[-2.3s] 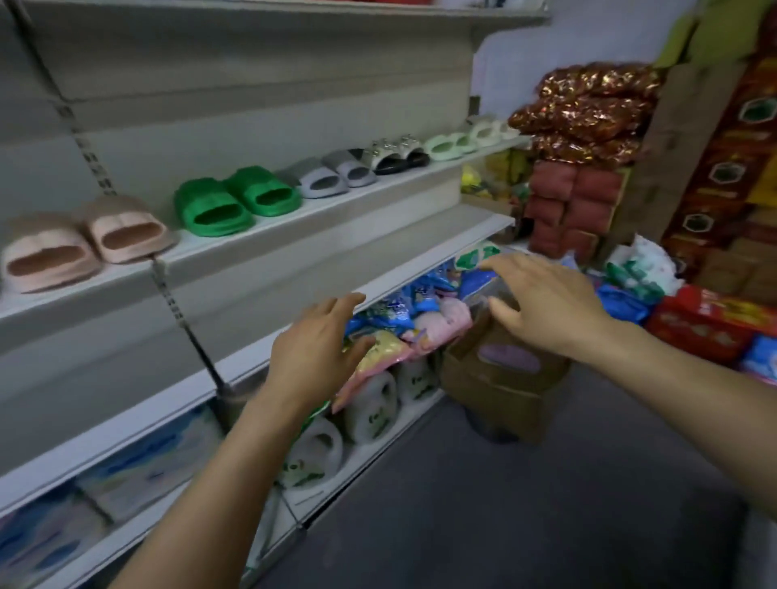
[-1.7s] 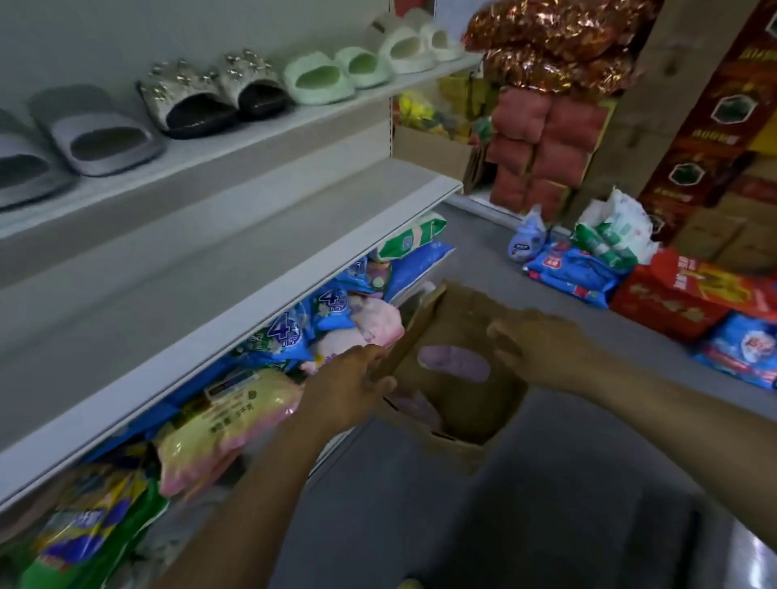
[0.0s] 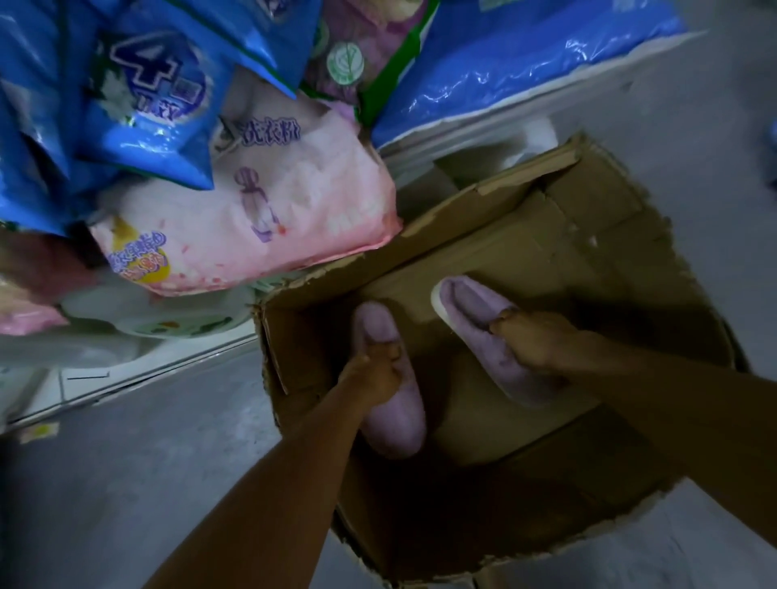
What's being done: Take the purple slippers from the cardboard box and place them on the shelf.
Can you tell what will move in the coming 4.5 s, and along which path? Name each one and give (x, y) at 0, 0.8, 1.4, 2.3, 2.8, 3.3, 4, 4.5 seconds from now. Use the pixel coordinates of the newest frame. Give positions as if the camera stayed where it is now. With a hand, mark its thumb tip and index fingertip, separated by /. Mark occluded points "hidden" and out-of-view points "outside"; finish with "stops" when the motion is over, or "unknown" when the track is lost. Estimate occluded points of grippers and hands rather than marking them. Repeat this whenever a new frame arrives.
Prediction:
purple ribbed slipper: (391, 383) (371, 506) hidden hidden hidden hidden hidden hidden
purple ribbed slipper: (492, 338) (594, 500) hidden hidden hidden hidden hidden hidden
left hand: (402, 363)/(400, 356) (382, 505)/(388, 466) unknown
right hand: (480, 337)/(457, 313) (510, 451)/(532, 451) unknown

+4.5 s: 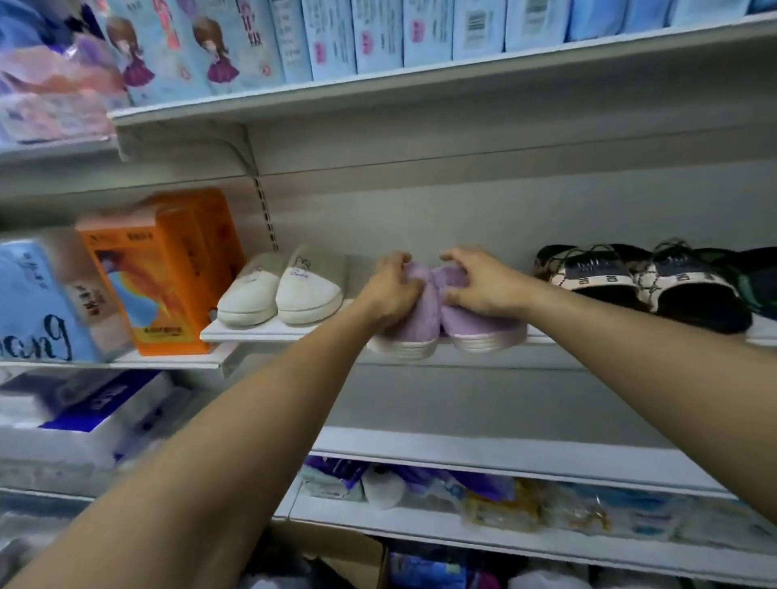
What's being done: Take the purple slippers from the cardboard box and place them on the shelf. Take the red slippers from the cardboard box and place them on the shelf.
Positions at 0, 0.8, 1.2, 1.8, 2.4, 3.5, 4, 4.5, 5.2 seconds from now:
purple ribbed slipper: (414, 316) (409, 284) (401, 287) stops
purple ribbed slipper: (476, 313) (457, 281) (469, 285) stops
left hand: (420, 282)/(413, 267) (414, 327)/(410, 260) (409, 364)/(398, 312) (347, 534)/(336, 478) outside outside outside outside outside
right hand: (441, 295)/(439, 259) (450, 324)/(442, 271) (481, 342)/(479, 308) (435, 511)/(421, 479) outside outside unknown

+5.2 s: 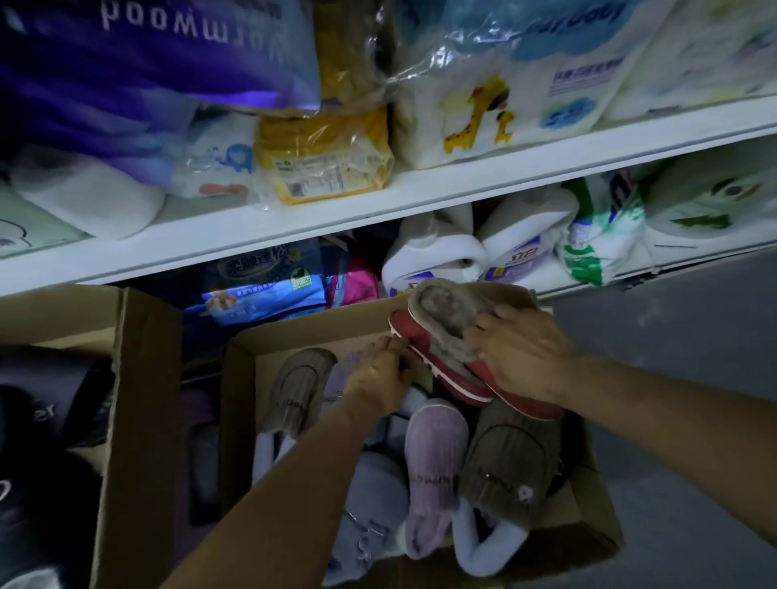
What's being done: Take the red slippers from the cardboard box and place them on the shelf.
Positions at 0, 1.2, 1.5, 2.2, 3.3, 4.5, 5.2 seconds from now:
red fur-lined slipper: (437, 362) (470, 403) (462, 468) hidden hidden outside outside
red fur-lined slipper: (480, 349) (587, 463) (600, 446) outside hidden outside outside
left hand: (409, 369)/(405, 339) (488, 384)/(494, 370) (477, 445)/(478, 434) unknown
right hand: (508, 382)/(493, 361) (578, 445)/(581, 443) (591, 466)/(603, 451) unknown

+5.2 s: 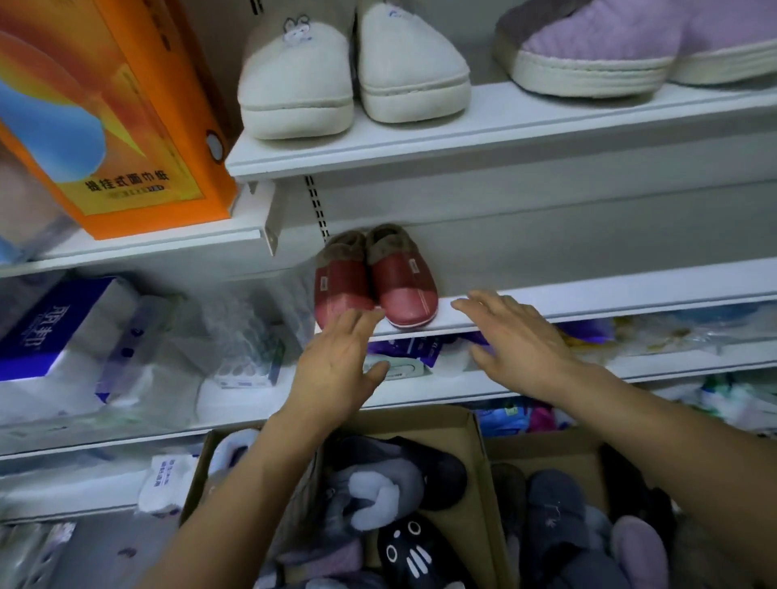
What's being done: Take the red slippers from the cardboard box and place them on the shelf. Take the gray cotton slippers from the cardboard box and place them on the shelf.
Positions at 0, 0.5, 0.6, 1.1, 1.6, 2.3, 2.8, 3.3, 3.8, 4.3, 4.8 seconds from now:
gray cotton slipper with rabbit design: (556, 512) (556, 512) (556, 512) (556, 512) (556, 512) (556, 512) (550, 530) (574, 560) outside outside outside
gray cotton slipper with rabbit design: (589, 573) (589, 573) (589, 573) (589, 573) outside (649, 571) (646, 577) (691, 588) (724, 586) (738, 577) (721, 562)
left hand: (387, 362)/(383, 311) (626, 519)/(605, 475) (654, 553)/(629, 517) outside outside (571, 576)/(580, 571) (557, 573)/(533, 556) outside outside outside outside
right hand: (472, 342)/(454, 296) (702, 474)/(671, 448) (734, 505)/(704, 484) outside (612, 577)/(607, 561) (637, 496)/(637, 503) (638, 498)/(629, 502) (671, 510)/(653, 507) (664, 508)/(639, 498) (752, 586)/outside outside/(689, 574)

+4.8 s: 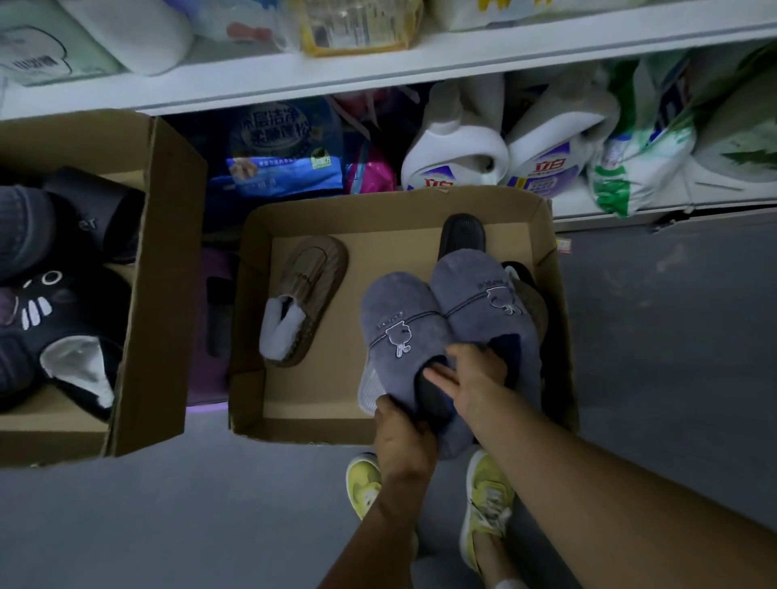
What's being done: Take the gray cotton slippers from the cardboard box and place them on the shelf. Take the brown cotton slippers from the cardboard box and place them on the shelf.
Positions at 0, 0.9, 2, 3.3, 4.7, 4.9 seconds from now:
gray cotton slipper with rabbit design: (409, 352) (485, 461) hidden hidden hidden hidden
gray cotton slipper with rabbit design: (488, 325) (476, 270) hidden hidden hidden hidden
left hand: (415, 425)/(404, 411) (326, 256)/(318, 249) unknown
right hand: (443, 351)/(450, 338) (486, 289)/(487, 294) unknown

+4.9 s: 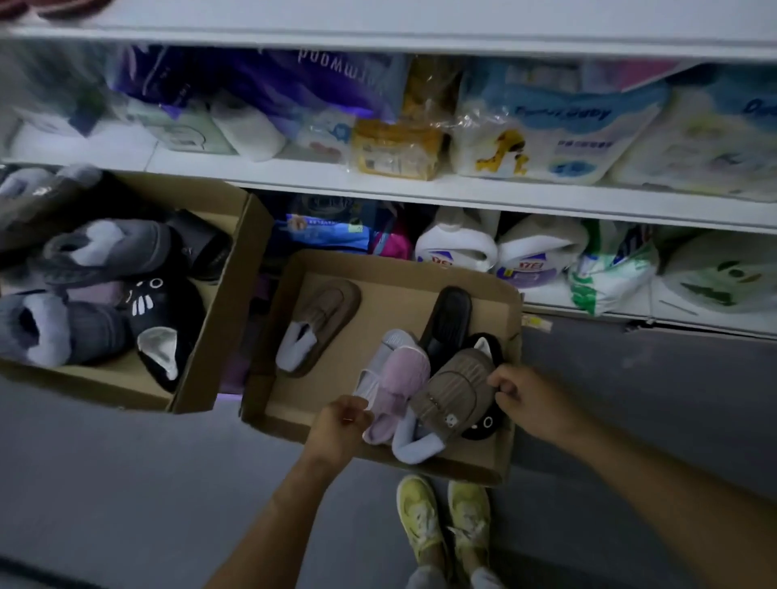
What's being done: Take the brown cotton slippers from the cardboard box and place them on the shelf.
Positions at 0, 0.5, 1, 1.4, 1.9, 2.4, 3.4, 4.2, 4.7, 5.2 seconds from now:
brown cotton slipper with white cuff: (447, 403) (444, 400) (448, 398) (388, 363) (343, 336) (334, 333) (356, 318) (549, 280) hidden hidden
brown cotton slipper with white cuff: (317, 325) (317, 325) (317, 325) (317, 325) (316, 320) (308, 334) (325, 351) (518, 396) outside outside
left hand: (364, 416)/(367, 411) (387, 428)/(391, 423) (379, 426)/(385, 419) (332, 372)/(344, 376) (298, 360)/(289, 343) (302, 380)/(301, 380) (288, 364)/(292, 357) (386, 387)/(379, 347) outside outside
right hand: (499, 393)/(493, 391) (466, 387)/(492, 369) (473, 376)/(484, 366) (417, 312)/(420, 312) (364, 298)/(368, 298) (331, 335)/(329, 332) (333, 347)/(335, 350) (600, 350)/(587, 321) unknown

